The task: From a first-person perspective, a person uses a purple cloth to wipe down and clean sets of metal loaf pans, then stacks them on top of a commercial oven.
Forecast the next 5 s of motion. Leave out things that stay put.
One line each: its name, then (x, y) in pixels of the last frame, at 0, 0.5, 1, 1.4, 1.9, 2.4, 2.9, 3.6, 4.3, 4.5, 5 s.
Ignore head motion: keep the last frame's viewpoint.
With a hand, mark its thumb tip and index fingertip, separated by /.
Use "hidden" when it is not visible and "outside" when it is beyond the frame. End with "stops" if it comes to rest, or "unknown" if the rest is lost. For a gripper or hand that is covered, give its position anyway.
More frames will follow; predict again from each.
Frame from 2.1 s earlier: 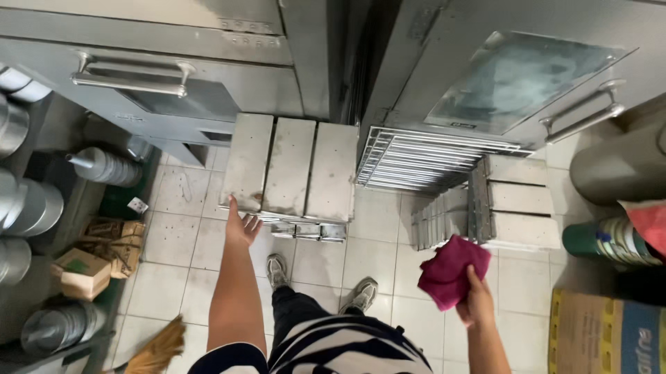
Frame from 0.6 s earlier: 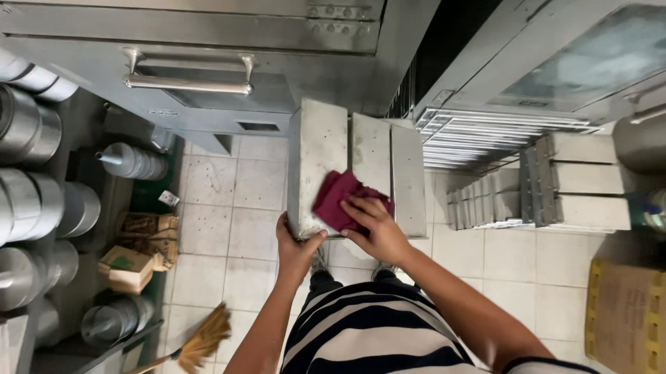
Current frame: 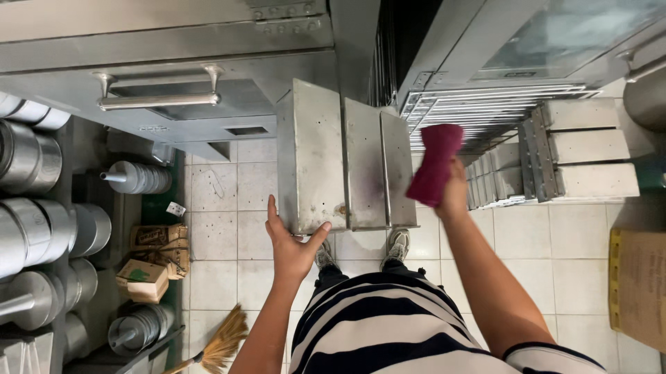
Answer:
purple cloth: (435, 164) (324, 183) (372, 151) (367, 132) (330, 144) (352, 169) (356, 166) (355, 188) (362, 195) (404, 176) (343, 186)
left hand: (326, 226)/(267, 197) (340, 227)/(280, 188) (328, 225)/(269, 188) (330, 228)/(272, 187) (332, 226)/(288, 184) (323, 228)/(277, 186) (316, 225)/(276, 185) (324, 226)/(279, 187) (320, 228)/(276, 188) stops
right hand: (445, 161)/(438, 152) (334, 209)/(319, 186) (375, 140)/(374, 132) (371, 117)/(373, 103) (320, 151)/(330, 114) (354, 181)/(344, 154) (353, 169)/(349, 146) (356, 202)/(349, 178) (363, 201)/(356, 179) (405, 168)/(409, 154) (345, 198)/(333, 177)

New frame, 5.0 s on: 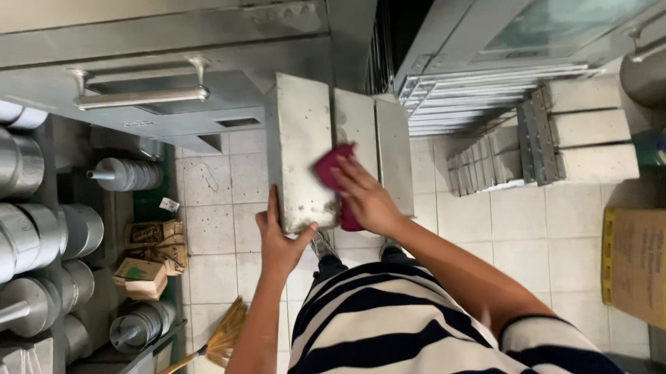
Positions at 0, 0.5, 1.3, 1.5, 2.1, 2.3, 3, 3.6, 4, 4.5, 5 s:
purple cloth: (340, 181) (336, 111) (370, 136) (410, 114) (336, 128) (378, 77) (411, 65) (441, 115) (475, 132) (430, 154) (390, 158)
set of three joined metal loaf pans: (339, 156) (338, 152) (336, 137) (335, 142) (333, 143) (326, 153) (335, 148) (352, 155) (359, 154) (344, 132) (346, 123)
left hand: (315, 227)/(269, 189) (315, 225)/(271, 185) (314, 221)/(286, 150) (309, 218)/(262, 152) (313, 212)/(244, 155) (315, 211)/(249, 152) (307, 215)/(259, 154) (304, 172)/(280, 84) (350, 166)/(358, 91) (325, 159)/(342, 86) (346, 152)/(349, 78)
right hand: (342, 192)/(330, 172) (332, 107)/(328, 88) (382, 130)/(392, 95) (420, 107)/(432, 70) (330, 137)/(328, 123) (375, 71)/(376, 59) (432, 32)/(435, 28) (480, 101)/(471, 91) (516, 104)/(484, 98) (441, 136)/(436, 125) (402, 151)/(399, 145)

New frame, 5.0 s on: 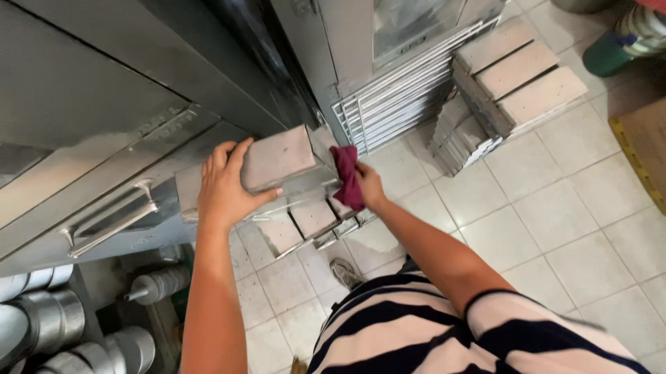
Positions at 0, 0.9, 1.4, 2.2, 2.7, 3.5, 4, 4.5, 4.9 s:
purple cloth: (347, 178) (332, 150) (335, 182) (264, 225) (276, 220) (217, 226) (266, 187) (283, 166) (300, 212)
set of three joined metal loaf pans: (265, 177) (262, 176) (260, 217) (228, 232) (224, 252) (213, 245) (225, 241) stops
left hand: (278, 199)/(251, 142) (277, 202)/(249, 145) (267, 243)/(261, 189) (199, 251)/(205, 220) (230, 241)/(198, 226) (196, 243)/(170, 220) (201, 243)/(169, 221) (210, 236)/(174, 216) (210, 232)/(177, 210)
right hand: (352, 168)/(350, 163) (327, 143)/(320, 128) (329, 174)/(323, 173) (270, 229)/(251, 214) (263, 216)/(272, 203) (210, 236)/(206, 206) (263, 181)/(261, 186) (280, 175)/(271, 169) (295, 215)/(294, 203)

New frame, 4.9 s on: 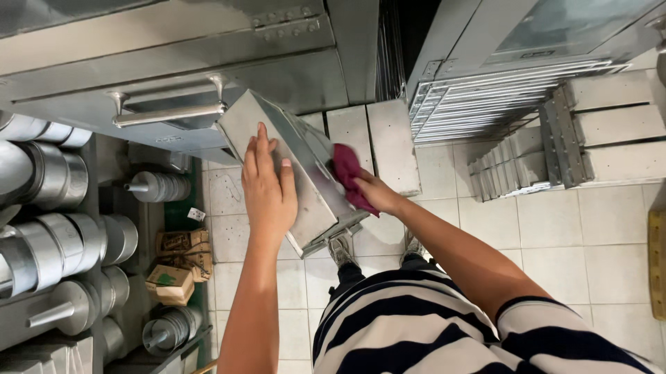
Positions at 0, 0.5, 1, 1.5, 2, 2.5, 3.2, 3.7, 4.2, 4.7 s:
purple cloth: (351, 178) (335, 178) (325, 147) (350, 175) (443, 156) (476, 138) (389, 165) (411, 164) (481, 149) (423, 139)
set of three joined metal loaf pans: (293, 173) (287, 181) (291, 186) (289, 179) (326, 150) (340, 152) (335, 154) (337, 155) (331, 164) (344, 159)
left hand: (282, 162)/(260, 126) (278, 171)/(256, 137) (276, 181)/(254, 147) (283, 174)/(257, 140) (358, 141)/(352, 128) (385, 143)/(380, 122) (342, 111)/(350, 86) (326, 175)/(357, 106) (340, 186)/(324, 115) (347, 179)/(321, 120)
right hand: (347, 179)/(346, 167) (324, 190)/(325, 162) (317, 137)/(321, 133) (354, 173)/(345, 166) (456, 133)/(431, 120) (550, 111)/(489, 94) (409, 191)/(388, 167) (425, 165)/(412, 160) (517, 139)/(519, 127) (429, 137)/(419, 137)

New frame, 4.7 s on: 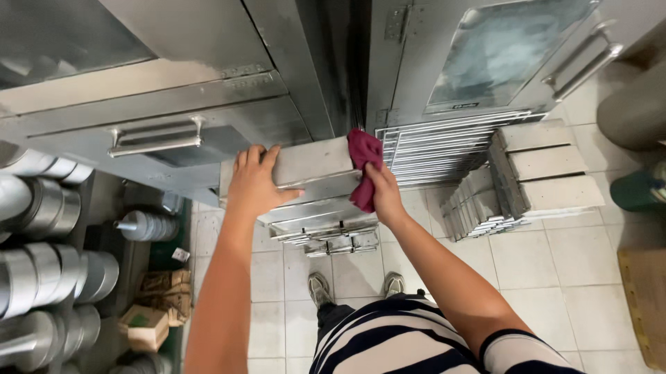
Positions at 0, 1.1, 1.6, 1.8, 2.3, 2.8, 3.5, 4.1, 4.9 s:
purple cloth: (364, 166) (360, 176) (390, 172) (393, 189) (359, 181) (358, 178) (388, 143) (335, 134) (341, 159)
set of three joined metal loaf pans: (297, 182) (291, 176) (294, 168) (292, 166) (287, 166) (288, 168) (288, 161) (282, 161) (283, 164)
left hand: (299, 198)/(277, 150) (294, 186)/(281, 133) (292, 169)/(274, 123) (291, 168)/(269, 124) (296, 165)/(268, 123) (295, 168)/(267, 126) (297, 151)/(260, 122) (292, 153)/(262, 127) (278, 140)/(261, 130)
right hand: (368, 164)/(361, 165) (365, 176)/(359, 161) (396, 175)/(399, 161) (391, 185)/(392, 171) (354, 186)/(355, 170) (360, 167)/(356, 166) (400, 131)/(393, 129) (316, 142)/(339, 125) (326, 167)/(339, 153)

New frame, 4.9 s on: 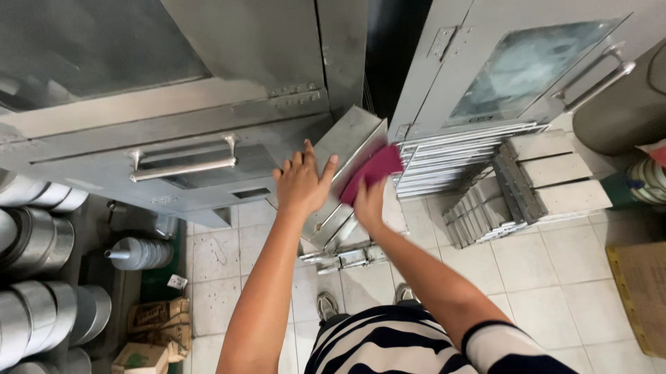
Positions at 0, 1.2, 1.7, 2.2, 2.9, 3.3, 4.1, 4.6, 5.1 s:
purple cloth: (373, 172) (373, 191) (366, 208) (344, 233) (354, 192) (357, 134) (413, 226) (440, 216) (410, 198)
set of three joined metal loaf pans: (335, 180) (341, 185) (343, 179) (339, 179) (337, 184) (334, 193) (329, 188) (332, 202) (349, 189)
left hand: (335, 155)/(307, 146) (334, 159)/(310, 150) (335, 155)/(310, 146) (331, 160)/(307, 150) (328, 162)/(304, 151) (352, 197)/(313, 157) (304, 181)/(349, 161) (327, 189)/(356, 194) (364, 205)/(344, 170)
right hand: (359, 181)/(370, 166) (376, 175)/(379, 181) (365, 195)/(363, 195) (352, 227)/(345, 221) (342, 194)/(352, 182) (358, 151)/(359, 132) (425, 214)/(415, 208) (461, 205)/(440, 200) (416, 192)/(405, 190)

